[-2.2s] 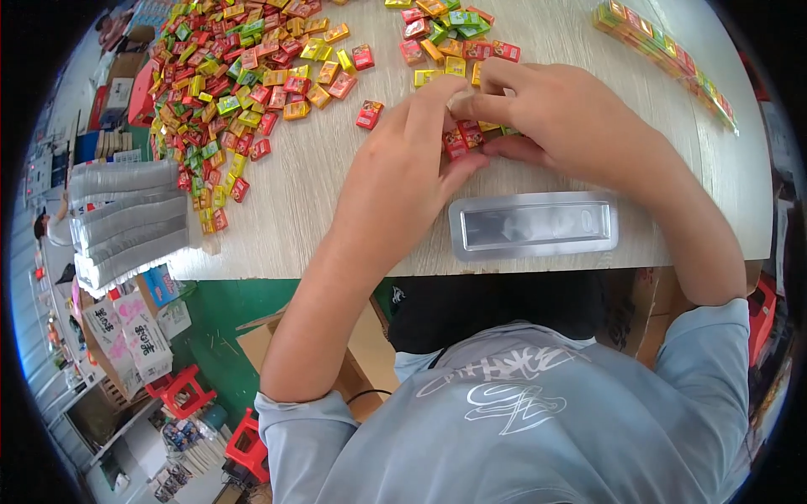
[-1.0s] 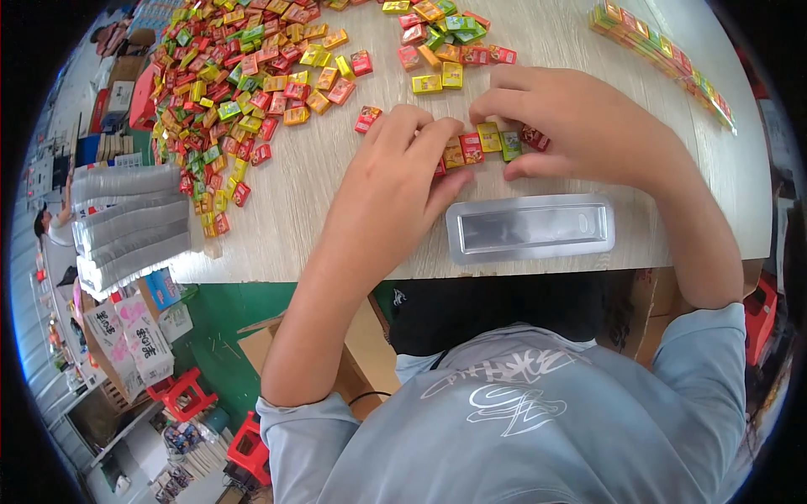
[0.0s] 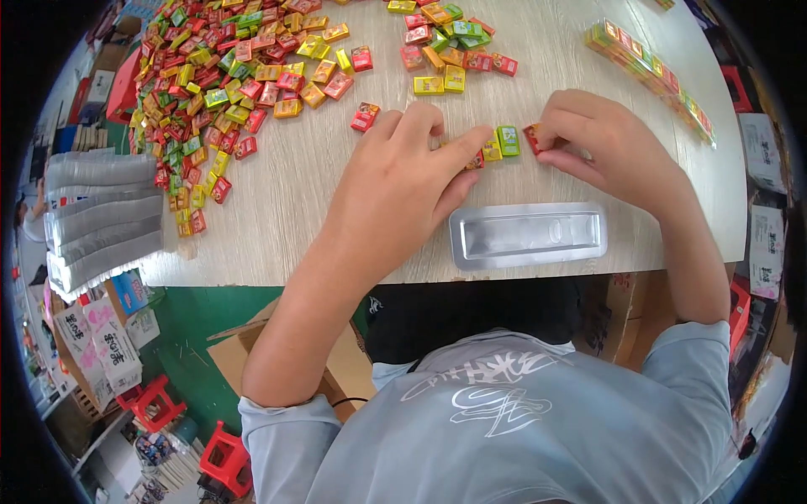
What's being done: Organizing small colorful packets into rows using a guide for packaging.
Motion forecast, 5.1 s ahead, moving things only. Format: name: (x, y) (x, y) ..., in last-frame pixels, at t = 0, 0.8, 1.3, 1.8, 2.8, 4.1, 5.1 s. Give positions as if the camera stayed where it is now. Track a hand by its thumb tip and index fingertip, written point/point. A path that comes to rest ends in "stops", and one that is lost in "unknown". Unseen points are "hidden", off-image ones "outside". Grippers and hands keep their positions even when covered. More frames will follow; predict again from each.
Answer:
stack of clear plastic trays: (528, 236) (528, 236) (528, 236) (528, 236) (517, 234) (508, 225) (516, 239)
single clear plastic tray: (528, 236) (528, 236) (528, 236) (528, 236) (519, 229) (541, 228) (612, 201)
red candy packet: hidden hidden hidden (432, 164) hidden (489, 227) (556, 181)
orange candy packet: hidden hidden (429, 152) (447, 176) (484, 229) (509, 227) (574, 187)
red candy packet: (475, 159) (475, 159) (463, 157) (451, 156) (511, 232) (535, 228) (594, 194)
yellow candy packet: (492, 147) (492, 147) (475, 155) (471, 153) (532, 233) (560, 229) (614, 199)
yellow candy packet: (454, 79) (454, 79) (492, 147) (488, 150) (545, 229) (571, 224) (624, 202)
green candy packet: (508, 141) (489, 102) (514, 159) (505, 147) (561, 233) (591, 220) (642, 210)
red candy packet: (535, 139) (510, 107) (532, 159) (523, 150) hidden (608, 225) (654, 215)
left hand: (462, 176)/(489, 133) (455, 177)/(477, 140) (444, 179)/(467, 144) (456, 174)/(451, 137) (481, 262)/(489, 212) (464, 254)/(454, 180) (476, 267)/(476, 200)
right hand: (547, 160)/(546, 145) (495, 120)/(485, 89) (526, 169)/(500, 144) (503, 169)/(487, 134) (553, 262)/(561, 218) (575, 261)/(587, 237) (636, 231)/(637, 192)

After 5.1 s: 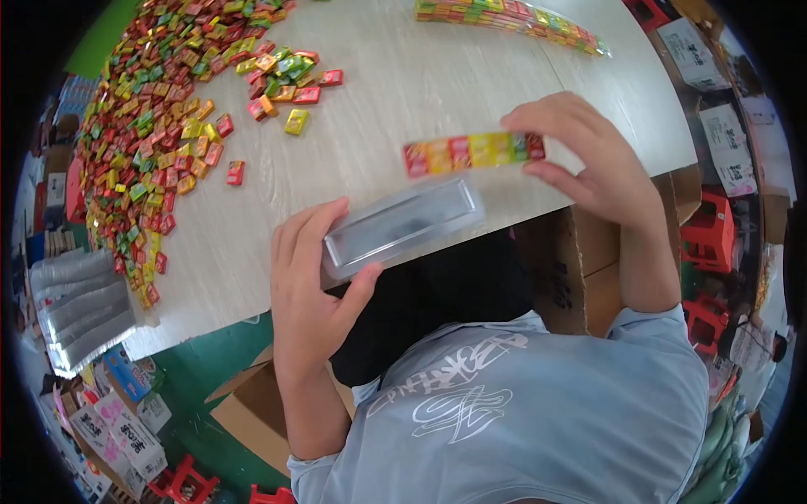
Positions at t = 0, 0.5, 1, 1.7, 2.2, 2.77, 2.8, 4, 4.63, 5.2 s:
single clear plastic tray: (474, 152) (530, 125) (530, 125) (517, 120) (574, 94) (560, 23) (564, 25) hidden hidden hidden
tall stack of filled trays: (473, 11) (473, 11) (473, 11) (473, 11) (473, 11) (473, 11) (473, 11) (487, 14) outside outside
short stack of filled trays: (570, 35) (570, 35) (570, 35) (570, 35) (570, 35) (570, 35) (570, 35) (552, 34) outside outside
red candy packet: (415, 159) (485, 120) (485, 120) (471, 116) (529, 88) hidden hidden hidden hidden hidden
orange candy packet: (438, 156) (501, 121) (501, 121) (486, 117) (543, 90) hidden hidden hidden hidden hidden
red candy packet: (459, 154) (515, 123) (515, 123) (500, 119) (556, 91) hidden hidden hidden hidden hidden
yellow candy packet: (480, 150) (533, 126) (533, 126) (516, 120) (572, 93) hidden hidden hidden hidden hidden
yellow candy packet: (499, 149) (543, 127) (536, 125) (527, 122) (584, 96) hidden hidden hidden hidden hidden
green candy packet: (518, 147) (557, 131) (550, 127) (541, 123) (598, 99) hidden hidden hidden hidden hidden
red candy packet: (535, 146) (570, 131) (570, 131) (597, 113) (613, 102) hidden hidden hidden hidden hidden
left hand: (371, 265)/(342, 205) (370, 269)/(344, 213) (368, 272)/(338, 215) (369, 266)/(335, 212) (369, 267)/(342, 211) (377, 267)/(349, 212) (378, 267)/(350, 212) (453, 47)/(477, 11) outside outside
right hand: (528, 172)/(505, 132) (547, 159)/(540, 118) (531, 151)/(526, 124) (550, 145)/(547, 125) (586, 110)/(583, 72) (590, 44)/(585, 28) (589, 45)/(585, 25) (560, 60)/(560, 39) outside outside

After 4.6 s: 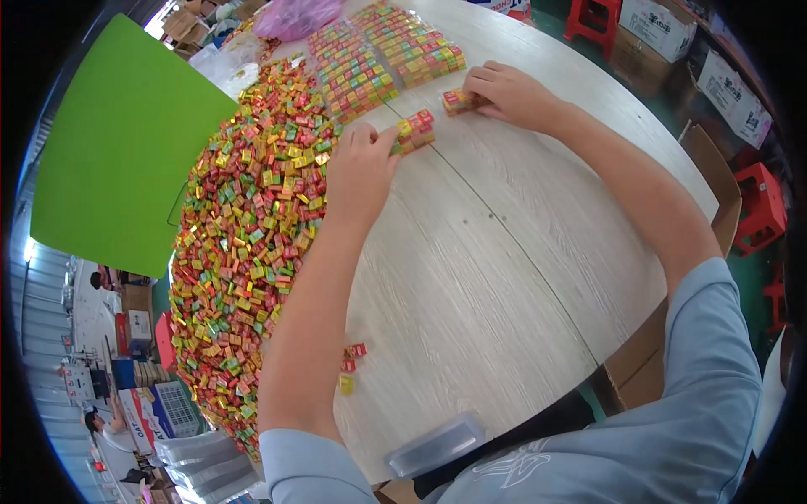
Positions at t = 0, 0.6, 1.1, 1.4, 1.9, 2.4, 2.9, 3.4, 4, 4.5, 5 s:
tall stack of filled trays: (403, 135) (372, 107) (366, 113) (370, 110) (371, 109) (375, 109) (372, 107) (366, 108) (365, 110) hidden hidden
short stack of filled trays: (464, 101) (425, 86) (426, 86) (429, 84) (435, 80) (434, 82) (429, 82) (423, 83) (422, 83) hidden hidden
yellow candy packet: (345, 384) (345, 384) (345, 384) (345, 384) (345, 384) (345, 384) (345, 384) (345, 384) (345, 384) (345, 384) (342, 400)
left hand: (390, 160)/(390, 133) (370, 130)/(360, 102) (357, 143)/(315, 114) (361, 141)/(321, 107) (362, 134)/(325, 107) (358, 123)/(332, 111) (351, 124)/(326, 113) (347, 127)/(322, 111) (346, 129)/(319, 114) (303, 290)/(284, 267) (370, 424)/(348, 399)
right hand: (477, 112)/(469, 98) (440, 96)/(431, 79) (437, 98)/(422, 78) (422, 111)/(393, 88) (423, 96)/(403, 75) (447, 66)/(455, 49) (442, 69)/(447, 44) (435, 69)/(442, 46) (433, 63)/(443, 45) (454, 50)/(448, 33) (401, 357)/(383, 354)

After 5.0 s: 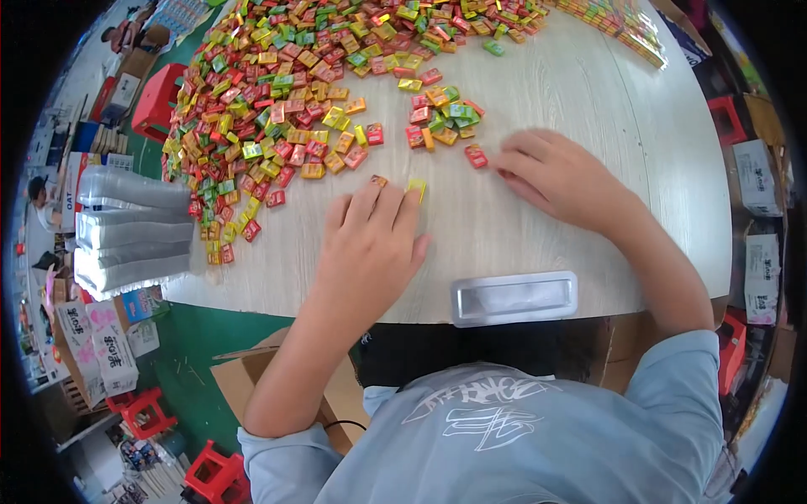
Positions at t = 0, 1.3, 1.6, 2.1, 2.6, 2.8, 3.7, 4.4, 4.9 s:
yellow candy packet: (415, 190) (413, 231) (401, 241) stops
red candy packet: (378, 181) (375, 188) (375, 188) (370, 229) (382, 254) (382, 254) (382, 254) (386, 250) (389, 247)
red candy packet: (475, 156) (475, 156) (475, 156) (475, 156) (475, 156) (475, 156) (475, 156) (475, 156) (436, 220)
green candy packet: hidden (467, 117) (472, 119) (465, 222) (465, 222) (465, 222) (465, 222) (465, 222) (447, 216)
red candy packet: hidden hidden hidden hidden (510, 82) (512, 97) (522, 196) (501, 229) (468, 215)
left hand: (415, 242)/(419, 194) (417, 254)/(410, 233) (407, 240)/(392, 210) (378, 240)/(372, 217) (391, 269)/(373, 226) (398, 273)/(377, 220) (407, 266)/(394, 217) (439, 262)/(452, 219) (403, 255)/(399, 214)
right hand: (511, 186)/(499, 170) (462, 189)/(452, 166) (482, 131)/(472, 112) (508, 162)/(491, 142) (521, 79)/(523, 78) (505, 80)/(504, 75) (531, 203)/(530, 189) (508, 242)/(509, 226) (464, 235)/(454, 201)

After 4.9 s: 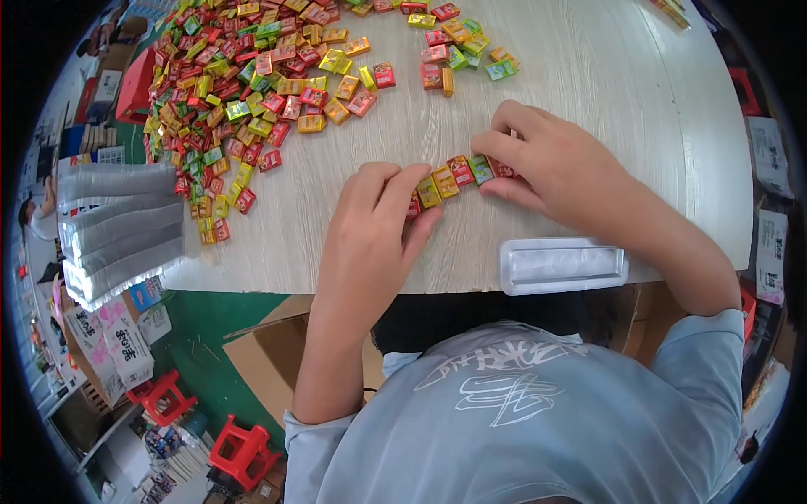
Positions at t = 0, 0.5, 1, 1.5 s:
stack of clear plastic trays: (564, 265) (564, 265) (558, 261) (537, 242)
yellow candy packet: (427, 193) (453, 184) (548, 265) (532, 249)
red candy packet: (414, 205) (448, 218) (482, 231) (515, 245)
orange candy packet: (445, 183) (478, 179) (593, 281) (579, 268)
red candy packet: (462, 171) (495, 172) (611, 282) (597, 269)
green candy packet: (480, 168) (503, 163) (592, 267) (579, 249)
red candy packet: (501, 166) (550, 215) (592, 265) (579, 242)
left hand: (426, 213)/(421, 166) (464, 188)/(466, 151) (523, 275)/(545, 241) (504, 263)/(518, 227)
right hand: (495, 189)/(485, 150) (504, 179)/(489, 149) (581, 279)/(590, 253) (578, 273)/(588, 231)

